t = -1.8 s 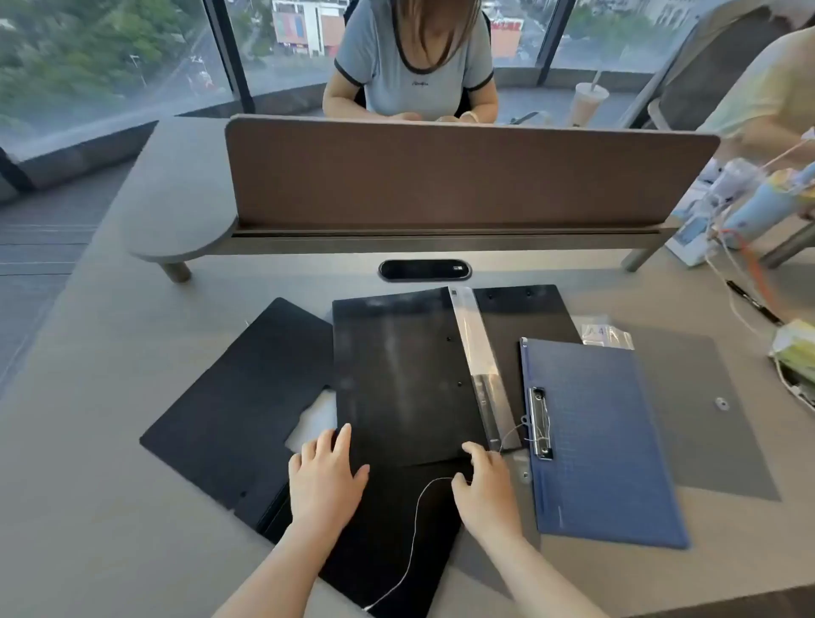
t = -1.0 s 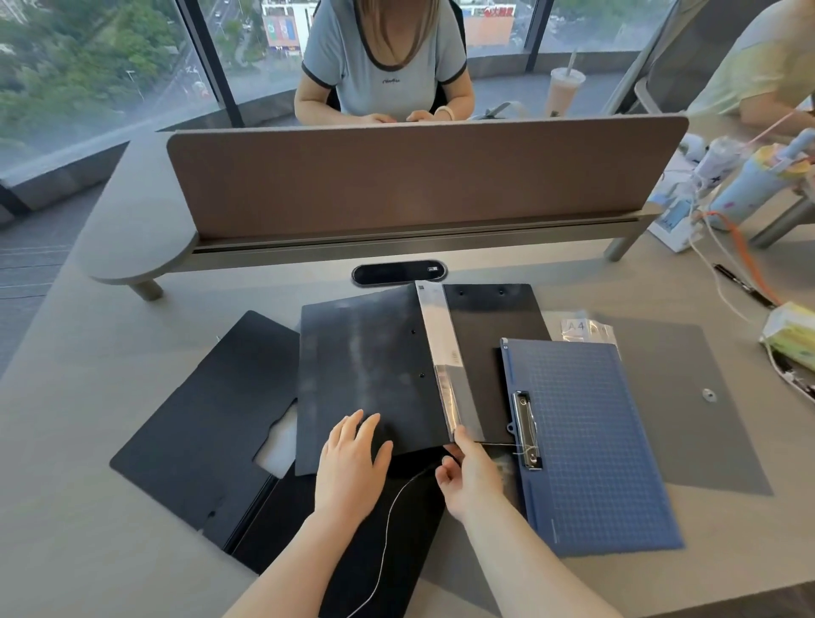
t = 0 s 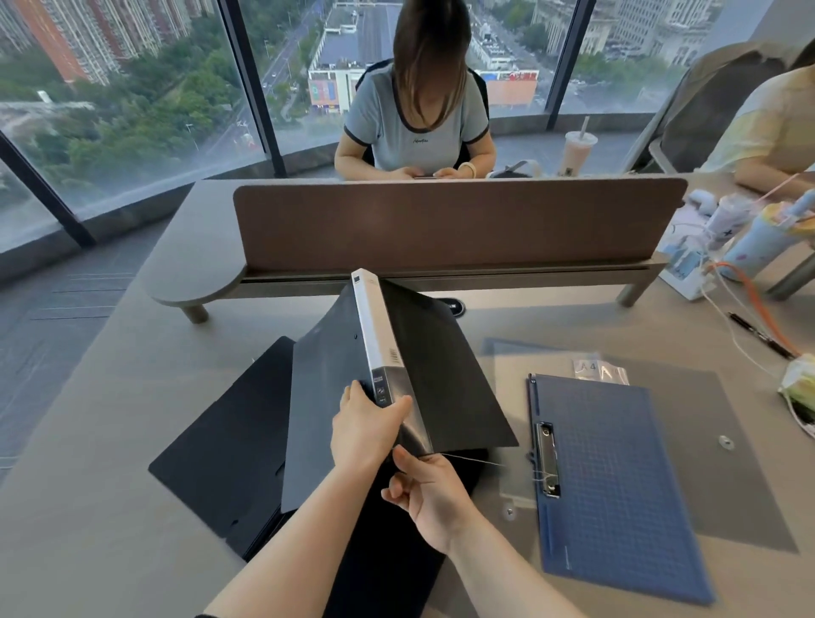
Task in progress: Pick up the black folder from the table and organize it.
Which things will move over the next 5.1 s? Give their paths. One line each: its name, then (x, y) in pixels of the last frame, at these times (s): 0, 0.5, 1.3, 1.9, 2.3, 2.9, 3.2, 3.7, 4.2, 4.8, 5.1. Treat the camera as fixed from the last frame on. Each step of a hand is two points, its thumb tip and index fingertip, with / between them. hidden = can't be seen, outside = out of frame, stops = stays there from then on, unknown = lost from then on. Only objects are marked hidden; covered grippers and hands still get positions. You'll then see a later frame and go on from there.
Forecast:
black folder with silver spine: (395, 370) (381, 356) (306, 373) (344, 396) (356, 413) (301, 385) (369, 408) (478, 435) (549, 457) (559, 441) (559, 441)
left hand: (408, 396)/(383, 399) (387, 372)/(332, 364) (274, 394)/(275, 385) (301, 436)/(299, 418) (303, 423)/(301, 426) (262, 407)/(258, 411) (325, 422)/(323, 424) (436, 436)/(427, 428) (498, 464)/(492, 451) (404, 441)/(401, 423) (341, 458)/(320, 431)
right hand: (390, 450)/(376, 455) (354, 452)/(348, 457) (394, 418)/(385, 422) (426, 398)/(411, 401) (434, 463)/(433, 460) (476, 446)/(468, 455) (465, 398)/(450, 405) (555, 461)/(546, 453) (620, 486)/(613, 484) (514, 429)/(514, 410) (427, 441)/(427, 407)

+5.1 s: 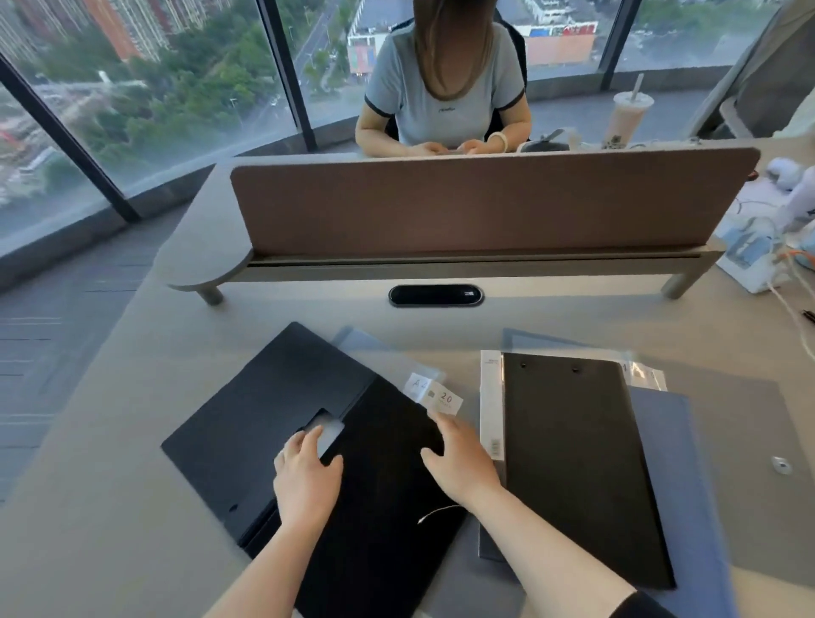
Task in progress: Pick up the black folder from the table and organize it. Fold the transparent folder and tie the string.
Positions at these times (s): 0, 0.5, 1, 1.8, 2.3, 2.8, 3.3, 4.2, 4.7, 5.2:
black folder with spine cutout: (350, 465) (350, 465) (313, 457) (216, 452) (142, 409) (252, 396) (417, 410) (565, 458) (570, 464) (553, 479)
left hand: (336, 454)/(317, 425) (321, 477)/(299, 437) (307, 460)/(278, 416) (238, 392)/(220, 345) (193, 361)/(180, 348) (219, 326)/(231, 322) (365, 367)/(369, 362) (490, 448)/(494, 425) (504, 440)/(493, 439) (483, 449)/(473, 442)
right hand: (424, 444)/(428, 406) (384, 421)/(400, 384) (369, 396)/(377, 398) (268, 326)/(262, 336) (200, 286)/(196, 277) (381, 320)/(415, 296) (507, 393)/(496, 380) (618, 455)/(615, 444) (628, 466)/(622, 456) (615, 468)/(617, 462)

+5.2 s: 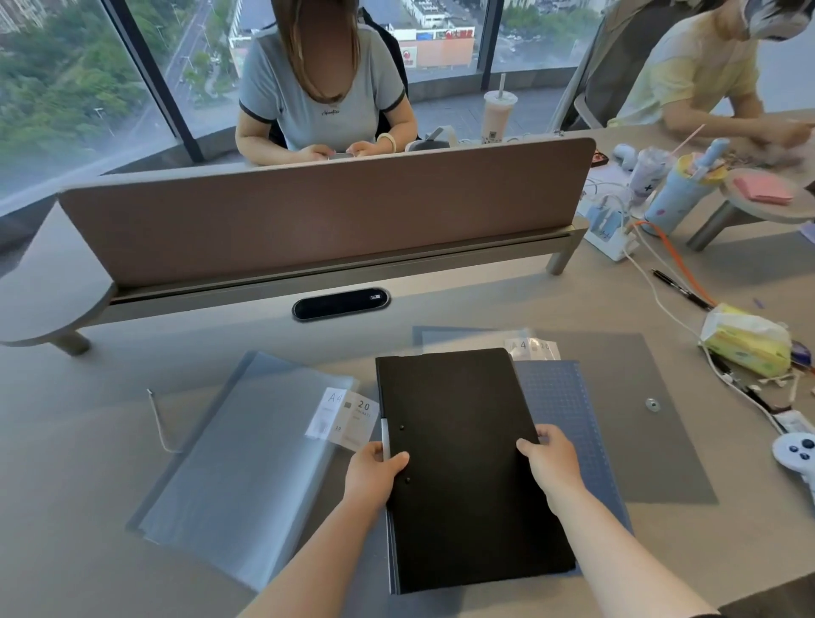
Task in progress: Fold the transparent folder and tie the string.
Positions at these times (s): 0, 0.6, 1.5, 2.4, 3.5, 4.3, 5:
black folder with spine cutout: (466, 468) (449, 449) stops
transparent folder with string tie: (274, 478) (274, 478) (313, 481) (257, 467) (94, 429) (154, 503) (175, 568)
left hand: (404, 451)/(394, 447) (330, 468)/(326, 446) (313, 482)/(283, 440) (281, 455)/(237, 411) outside (21, 479)/(30, 473) (100, 538)/(96, 542)
right hand: (524, 440)/(526, 434) (442, 418)/(445, 390) (346, 397)/(354, 380) (275, 363)/(273, 356) (198, 380)/(236, 323) (202, 446)/(207, 464) (239, 502)/(259, 508)

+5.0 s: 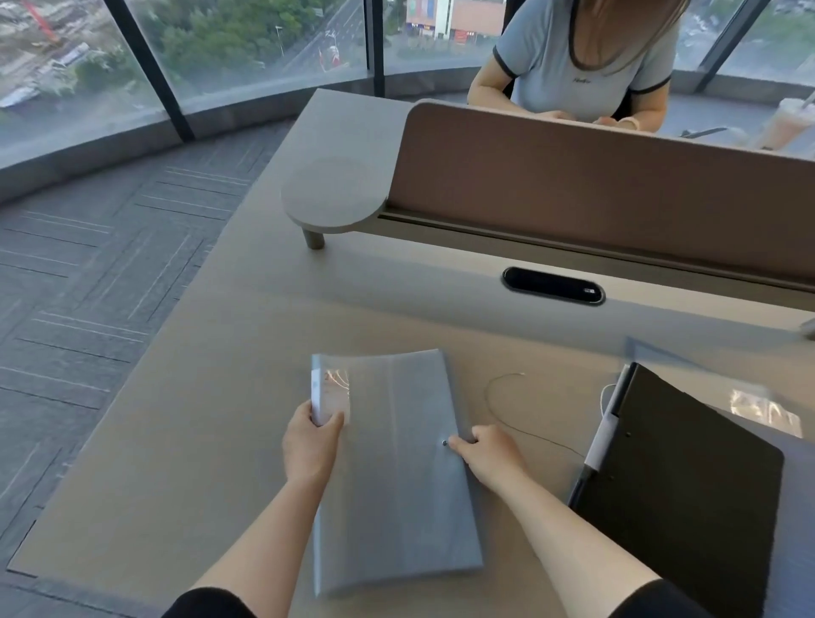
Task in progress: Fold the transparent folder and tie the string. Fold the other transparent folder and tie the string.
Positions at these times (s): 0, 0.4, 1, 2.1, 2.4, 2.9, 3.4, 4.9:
black folder with silver spine: (601, 442) (601, 442) (601, 442) (601, 442) (601, 442) (601, 442) (601, 442) (583, 417)
black folder with spine cutout: (681, 491) (681, 491) (681, 491) (681, 491) (681, 491) (681, 491) (681, 491) (642, 480)
blue clipboard: (795, 522) (795, 522) (795, 522) (795, 522) (795, 522) (795, 522) (795, 522) (771, 529)
transparent folder with string tie: (392, 469) (389, 469) (393, 466) (393, 467) (391, 467) (379, 423) stops
left hand: (338, 415)/(331, 416) (362, 432)/(342, 391) (401, 442)/(389, 396) (397, 443)/(388, 397) (396, 443)/(386, 396) (382, 432)/(376, 386) (555, 451)/(545, 431) (569, 434)/(539, 429)
right hand: (450, 437)/(477, 453) (457, 442)/(481, 458) (447, 420)/(445, 432) (455, 428)/(454, 441) (443, 420)/(448, 431) (495, 415)/(499, 430) (656, 472)/(650, 464) (743, 466)/(749, 459)

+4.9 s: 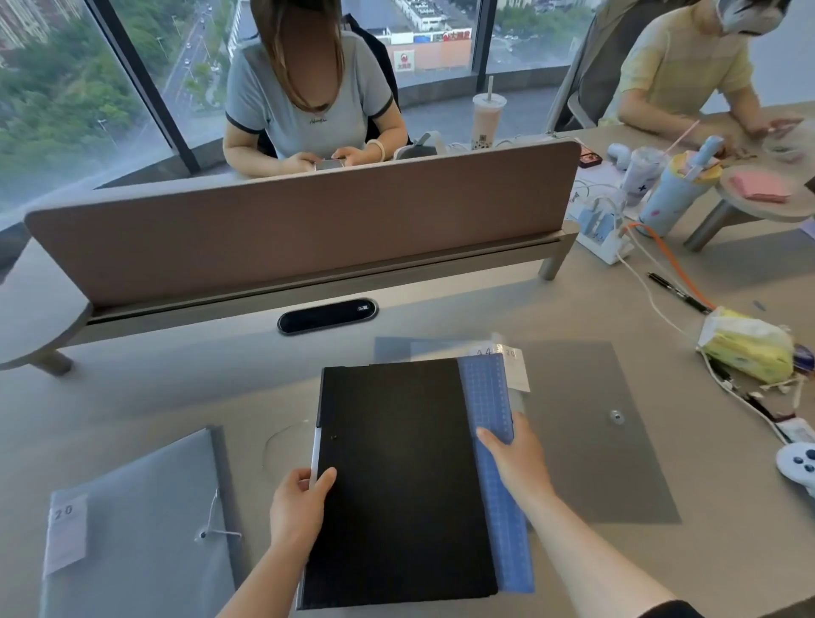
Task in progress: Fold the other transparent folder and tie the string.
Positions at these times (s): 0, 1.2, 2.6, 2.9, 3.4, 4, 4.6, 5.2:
black folder with silver spine: (316, 452) (161, 512) (165, 519) stops
black folder with spine cutout: (400, 482) (256, 519) (248, 510) stops
blue clipboard: (497, 478) (352, 542) (359, 458) stops
transparent folder with string tie: (567, 427) (567, 427) (567, 427) (505, 420) (507, 419) (498, 414) (474, 442) (431, 445)
left hand: (331, 467)/(315, 472) (177, 523)/(167, 524) (460, 427)/(436, 399) (477, 424)/(446, 397) (483, 423)/(446, 399) (510, 405)/(449, 362) (451, 378)/(461, 387) (362, 385)/(364, 367)
right hand: (479, 426)/(490, 415) (335, 462)/(341, 457) (489, 372)/(485, 349) (490, 359)/(480, 337) (487, 340)/(485, 330) (486, 323)/(492, 328) (437, 289)/(443, 289) (484, 347)/(499, 318)

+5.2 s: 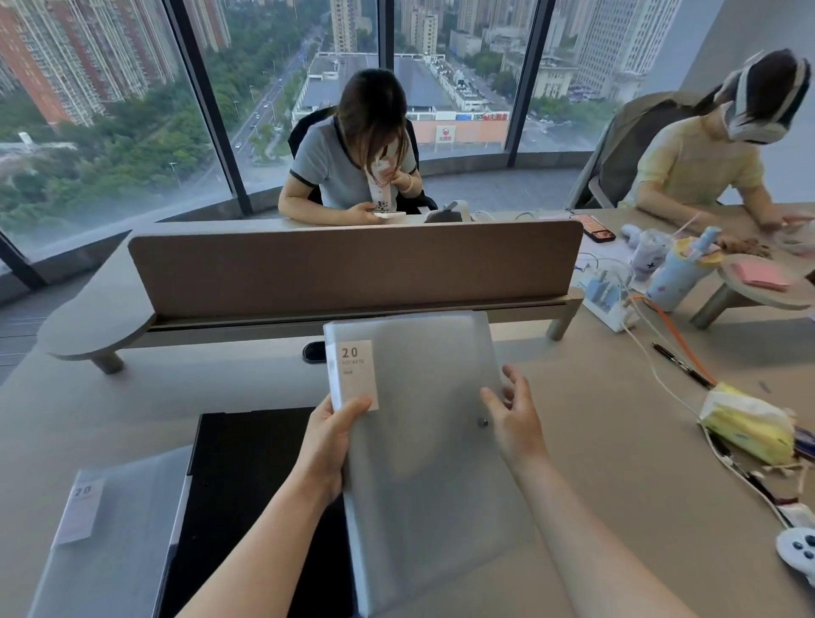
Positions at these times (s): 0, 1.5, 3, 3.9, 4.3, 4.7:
transparent folder with string tie: (427, 459) (397, 547) (397, 545) (395, 545) (399, 552) (398, 543)
left hand: (374, 402)/(378, 389) (375, 521)/(367, 476) (396, 536)/(388, 486) (366, 526)/(330, 485) (353, 512)/(344, 530) (345, 504)/(329, 501)
right hand: (485, 387)/(501, 364) (454, 531)/(482, 548) (466, 523)/(473, 538) (477, 495)/(474, 511) (474, 508)/(476, 521) (472, 509)/(472, 517)

